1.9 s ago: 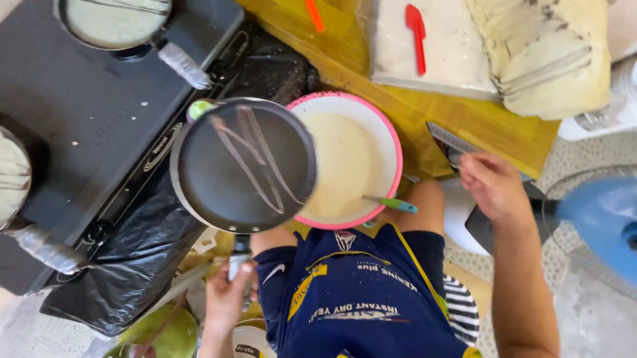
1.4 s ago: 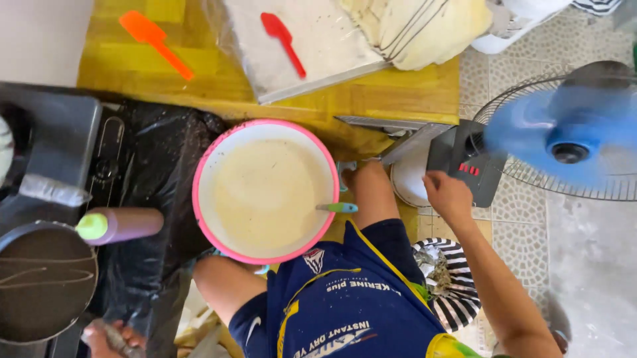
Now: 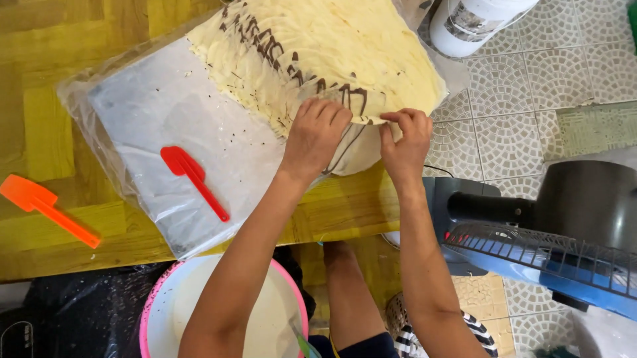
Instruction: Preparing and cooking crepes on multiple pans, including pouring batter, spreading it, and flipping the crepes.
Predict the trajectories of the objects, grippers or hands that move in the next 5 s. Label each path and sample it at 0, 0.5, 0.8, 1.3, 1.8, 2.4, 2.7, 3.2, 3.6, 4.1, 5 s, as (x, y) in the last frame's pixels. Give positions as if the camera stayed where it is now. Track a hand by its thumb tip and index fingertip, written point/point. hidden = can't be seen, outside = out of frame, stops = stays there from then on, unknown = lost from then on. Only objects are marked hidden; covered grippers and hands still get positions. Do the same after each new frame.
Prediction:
black frying pan with wrapped handle: hidden hidden hidden hidden outside outside outside outside outside (161, 355) outside
ladle with green handle: (305, 343) (305, 343) (305, 343) (305, 343) (289, 336) (280, 304) (288, 307) outside outside outside (269, 306)
crepe with chocolate stripes: (356, 145) (370, 158) (363, 123) stops
left hand: (348, 113)/(346, 117) (355, 126)/(355, 113) (335, 78)/(327, 54) (252, 318)/(243, 304) outside outside outside outside outside outside outside
right hand: (382, 126)/(383, 119) (401, 131)/(407, 126) (412, 104)/(417, 89) (342, 216)/(336, 209) (287, 356)/(291, 327) (307, 312)/(306, 308) (324, 326)/(321, 309) outside outside outside outside

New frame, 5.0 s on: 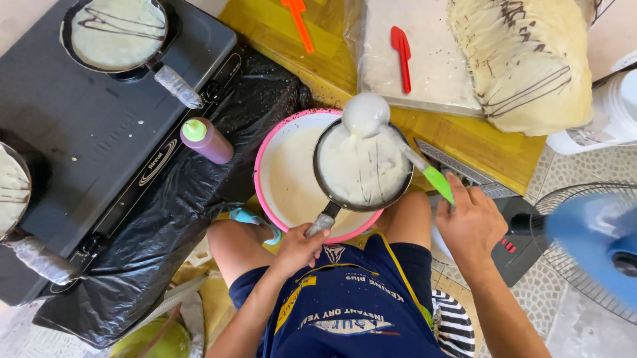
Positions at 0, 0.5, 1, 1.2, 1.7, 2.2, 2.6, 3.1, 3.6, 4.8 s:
black frying pan with wrapped handle: (363, 164) (324, 164) (317, 170) (310, 160) (293, 121) outside outside hidden hidden (2, 189)
black frying pan with wrapped handle: (10, 191) (10, 191) (10, 191) (10, 191) outside (30, 62) (382, 49) outside outside (250, 180)
ladle with green handle: (410, 154) (387, 196) (366, 216) (364, 216) (382, 216) stops
squeeze bottle with green cap: (207, 141) (207, 141) (207, 141) (207, 141) (207, 141) (207, 141) (207, 141) (207, 141) (207, 141) (312, 183)
left hand: (327, 231)/(322, 241) (268, 225)/(262, 220) (276, 224)/(270, 219) (287, 220)/(274, 225) (207, 203)/(215, 211) (48, 229)/(74, 229) (34, 220)/(53, 221) unknown
right hand: (451, 200)/(450, 180) (419, 219)/(417, 204) (371, 226)/(369, 214) (348, 231)/(372, 217) (24, 237)/(43, 239) (159, 130)/(148, 154) (436, 134)/(408, 124) (509, 44)/(532, 11) (517, 23)/outside (285, 204)/(299, 164)

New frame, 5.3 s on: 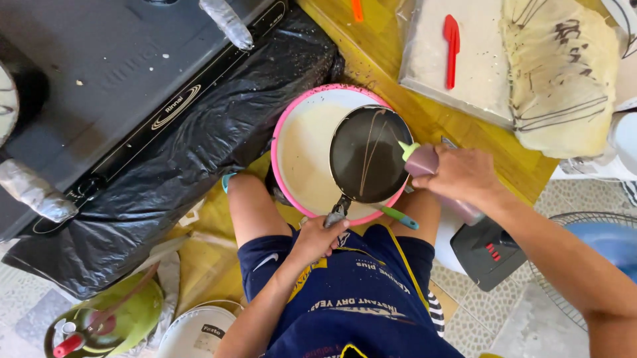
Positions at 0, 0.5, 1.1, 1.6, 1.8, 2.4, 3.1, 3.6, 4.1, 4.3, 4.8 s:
black frying pan with wrapped handle: (371, 154) (102, 129) (305, 144) (338, 151) (334, 140) (311, 121) (362, 133) (381, 151) (383, 143) (377, 145) (362, 163)
ladle with green handle: (394, 214) (385, 211) (375, 209) (422, 181) (420, 183) (400, 136) (400, 149) (434, 156) (434, 165) (435, 151) (385, 201)
squeeze bottle with green cap: (440, 179) (274, 107) (212, 100) stops
left hand: (348, 223)/(339, 237) (213, 240)/(217, 256) (290, 231)/(283, 250) (294, 201)/(272, 205) (294, 189)/(273, 196) (293, 175)/(294, 195) (335, 177)/(335, 197) (341, 213)/(332, 223) (347, 215)/(340, 227) (336, 214)/(330, 226) (293, 215)/(277, 222)
right hand: (409, 199)/(431, 172) (262, 122)/(281, 82) (383, 212)/(395, 208) (458, 197)/(462, 196) (466, 208)/(463, 190) (442, 179)/(443, 159) (439, 197)/(446, 177) (457, 204)/(469, 187) (469, 212)/(480, 196) (464, 204)/(475, 191) (410, 216)/(410, 206)

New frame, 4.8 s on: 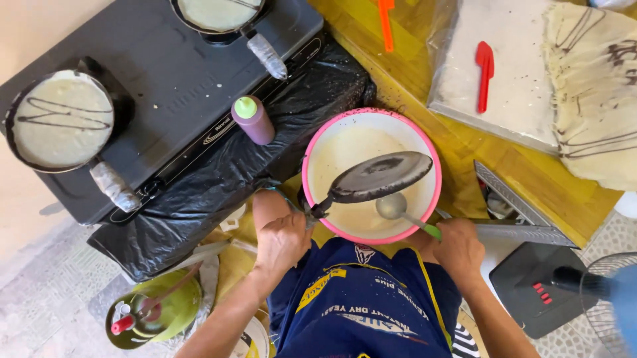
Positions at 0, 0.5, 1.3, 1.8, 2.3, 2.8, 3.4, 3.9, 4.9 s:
black frying pan with wrapped handle: (381, 177) (366, 173) (273, 10) outside (224, 2) stops
black frying pan with wrapped handle: (218, 10) (218, 10) outside (579, 3) (632, 13) outside (200, 108) (224, 163) (292, 125)
ladle with green handle: (411, 219) (403, 229) (417, 234) stops
squeeze bottle with green cap: (253, 119) (253, 119) (253, 119) (253, 119) (253, 119) (253, 119) (278, 123) (303, 126) (394, 138)
left hand: (314, 223)/(299, 228) (316, 220)/(303, 219) (295, 83)/(303, 100) (243, 43)/(263, 52) (297, 124)/(340, 133) (402, 159)/(407, 164) (264, 213)/(260, 205) (246, 242)/(245, 261) (293, 220)/(289, 234)
right hand: (435, 235)/(437, 225) (401, 237)/(405, 218) (333, 5)/(317, 17) (594, 113)/(564, 100) (627, 93)/outside (605, 65)/(634, 26) (290, 154)/(286, 165) (294, 141)/(309, 101) (376, 149)/(400, 115)

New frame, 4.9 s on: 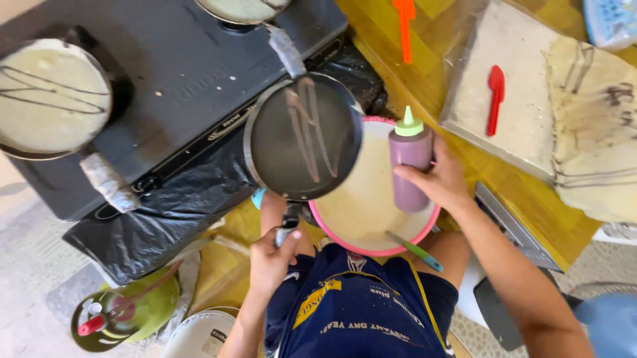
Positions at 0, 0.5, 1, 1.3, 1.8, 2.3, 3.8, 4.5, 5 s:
black frying pan with wrapped handle: (304, 136) (203, 128) (423, 168) (492, 315) (533, 345) (353, 165) (360, 151) (388, 136) (414, 201)
ladle with green handle: (414, 251) (414, 251) (414, 251) (414, 251) (414, 251) (414, 251) (437, 189) (437, 199) (447, 209)
squeeze bottle with green cap: (410, 162) (328, 140) (258, 121) stops
red spatula: (495, 97) (495, 97) (522, 149) outside (492, 241) (495, 109) (491, 119) stops
left hand: (297, 234)/(291, 249) (248, 237)/(251, 243) (375, 226)/(367, 234) (438, 311)/(418, 306) (455, 322)/(432, 326) (331, 243)/(331, 258) (330, 198)/(321, 214) (361, 198)/(362, 216) (373, 233)/(359, 243)
right hand: (391, 172)/(416, 139) (334, 121)/(333, 107) (507, 185)/(519, 163) outside outside (477, 147)/(496, 124) (477, 235)/(476, 214) (474, 247)/(473, 225) (463, 253)/(471, 234)

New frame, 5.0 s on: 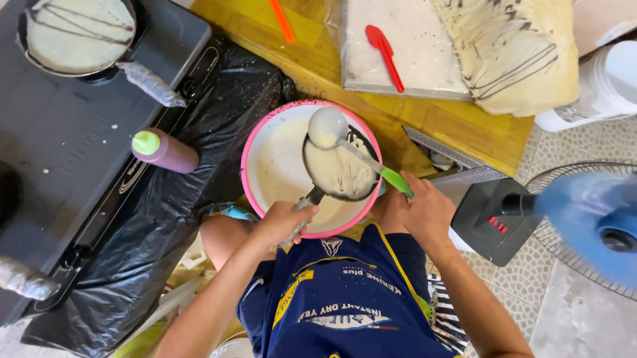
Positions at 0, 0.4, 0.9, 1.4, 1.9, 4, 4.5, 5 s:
black frying pan with wrapped handle: outside outside outside outside outside outside (130, 143) (114, 217)
black frying pan with wrapped handle: (341, 163) (349, 154) (305, 156) (303, 166) (278, 164) hidden outside outside
ladle with green handle: (366, 159) (401, 152) (388, 168) (359, 208) (377, 202) (377, 202) (377, 202) hidden
squeeze bottle with green cap: (165, 151) (165, 151) (165, 151) (165, 151) (165, 151) (165, 151) (170, 145) (176, 137)
left hand: (314, 208)/(308, 222) (321, 222)/(318, 234) (284, 221)/(266, 225) (261, 227)/(260, 229) (273, 216)/(275, 231) (238, 229)/(221, 212) (253, 210)/(246, 205) (182, 290)/(188, 305)
right hand: (403, 192)/(405, 172) (438, 196)/(438, 172) (422, 198)/(421, 182) (372, 216)/(369, 205) (210, 237)/(201, 220) outside (252, 192)/(258, 212) (174, 150)/(181, 109)

